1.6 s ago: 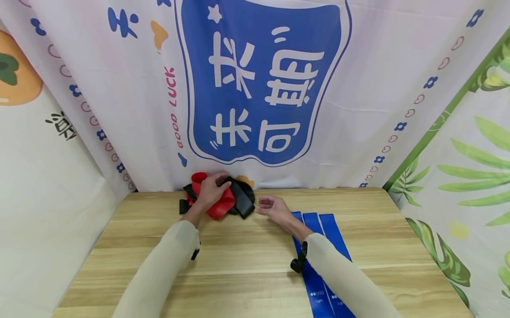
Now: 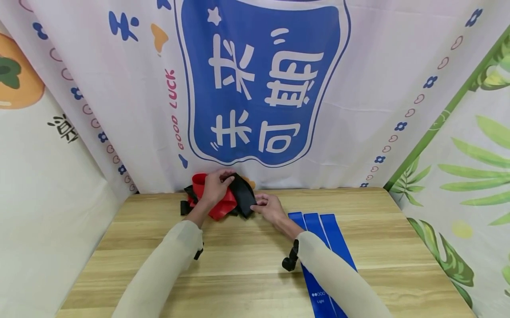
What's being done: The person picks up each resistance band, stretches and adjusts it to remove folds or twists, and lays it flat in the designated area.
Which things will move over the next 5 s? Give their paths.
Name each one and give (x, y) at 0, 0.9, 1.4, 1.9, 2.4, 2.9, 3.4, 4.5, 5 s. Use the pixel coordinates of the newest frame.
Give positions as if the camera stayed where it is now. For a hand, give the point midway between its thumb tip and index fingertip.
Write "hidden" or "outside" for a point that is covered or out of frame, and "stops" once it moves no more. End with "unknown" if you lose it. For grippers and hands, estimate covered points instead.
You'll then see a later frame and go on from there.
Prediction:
black resistance band: (244, 195) (250, 195) (254, 198) (254, 196) (256, 195) (261, 206) (264, 210) (281, 236) (286, 246)
left hand: (228, 174) (231, 173) (235, 175) (236, 172) (240, 167) (245, 164) (246, 166) (262, 191) (268, 202)
right hand: (245, 202) (249, 198) (251, 201) (254, 204) (257, 199) (257, 212) (264, 230) (283, 255) (288, 266)

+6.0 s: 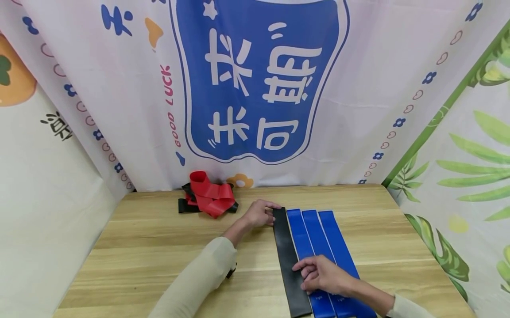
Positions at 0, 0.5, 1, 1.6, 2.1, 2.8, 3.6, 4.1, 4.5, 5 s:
black resistance band: (288, 258) (287, 260) (286, 261) (289, 270) stops
left hand: (270, 214) (269, 215) (269, 214) (264, 213) (250, 211) (226, 203) (199, 200) stops
right hand: (289, 278) (289, 280) (287, 279) (279, 262) (274, 246) (261, 218) (242, 202) (229, 195) (224, 191) (220, 190)

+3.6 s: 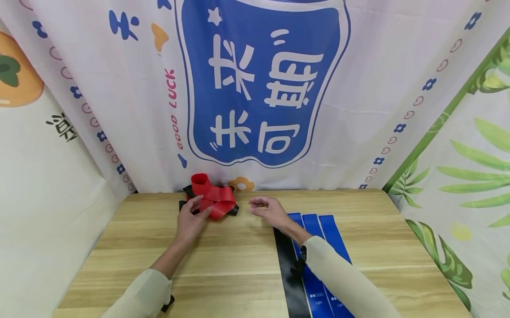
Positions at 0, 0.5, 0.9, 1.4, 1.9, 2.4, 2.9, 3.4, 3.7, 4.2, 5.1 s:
red resistance band: (214, 197) (214, 197) (213, 197) (213, 198) (214, 200) (216, 204) (218, 206) (221, 209) (224, 211) stops
left hand: (200, 202) (197, 204) (197, 205) (199, 205) (194, 207) (198, 211) (196, 212) (195, 217) (197, 217) (203, 211) (199, 208)
right hand: (242, 205) (229, 198) (225, 193) (221, 193) (223, 199) (220, 203) (228, 201) (237, 200) (238, 196) (241, 194) (245, 197)

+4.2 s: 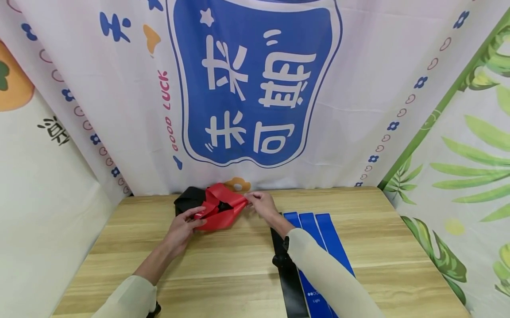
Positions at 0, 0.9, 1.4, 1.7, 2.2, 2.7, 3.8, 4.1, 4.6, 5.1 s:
red resistance band: (222, 213) (222, 215) (226, 215) (228, 217) (228, 220) (228, 223) (228, 220) (229, 220) (227, 221) (230, 215)
left hand: (199, 212) (195, 209) (192, 207) (194, 209) (195, 212) (194, 211) (191, 208) (191, 209) (189, 205) (187, 203)
right hand: (237, 195) (241, 197) (243, 199) (245, 199) (251, 196) (252, 206) stops

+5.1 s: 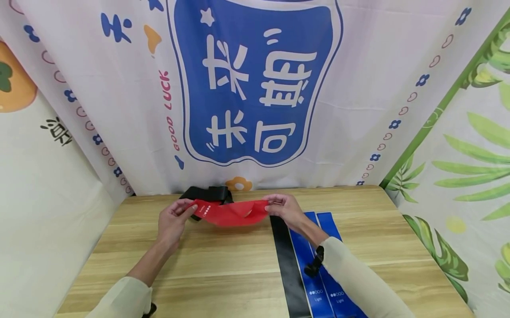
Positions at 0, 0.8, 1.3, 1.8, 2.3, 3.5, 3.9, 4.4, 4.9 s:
red resistance band: (231, 215) (232, 215) (233, 206) (234, 216) (238, 222) (246, 225) (250, 231) (254, 239) (259, 246)
left hand: (189, 203) (184, 204) (182, 201) (185, 201) (191, 198) (209, 192) (216, 191) (226, 194) (239, 200)
right hand: (257, 203) (267, 205) (271, 204) (271, 205) (268, 217) (271, 242) (270, 257) (268, 271) (266, 281)

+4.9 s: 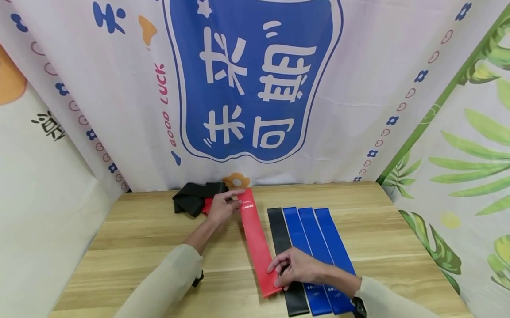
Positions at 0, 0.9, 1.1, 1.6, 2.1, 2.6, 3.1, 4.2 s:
red resistance band: (257, 242) (263, 254) (264, 255) (265, 257) stops
left hand: (237, 196) (249, 210) (250, 212) (250, 214) (249, 215) (248, 210) (236, 203) (206, 191)
right hand: (264, 278) (265, 292) (266, 293) (266, 297) (266, 300) (263, 292) (258, 266) (238, 219)

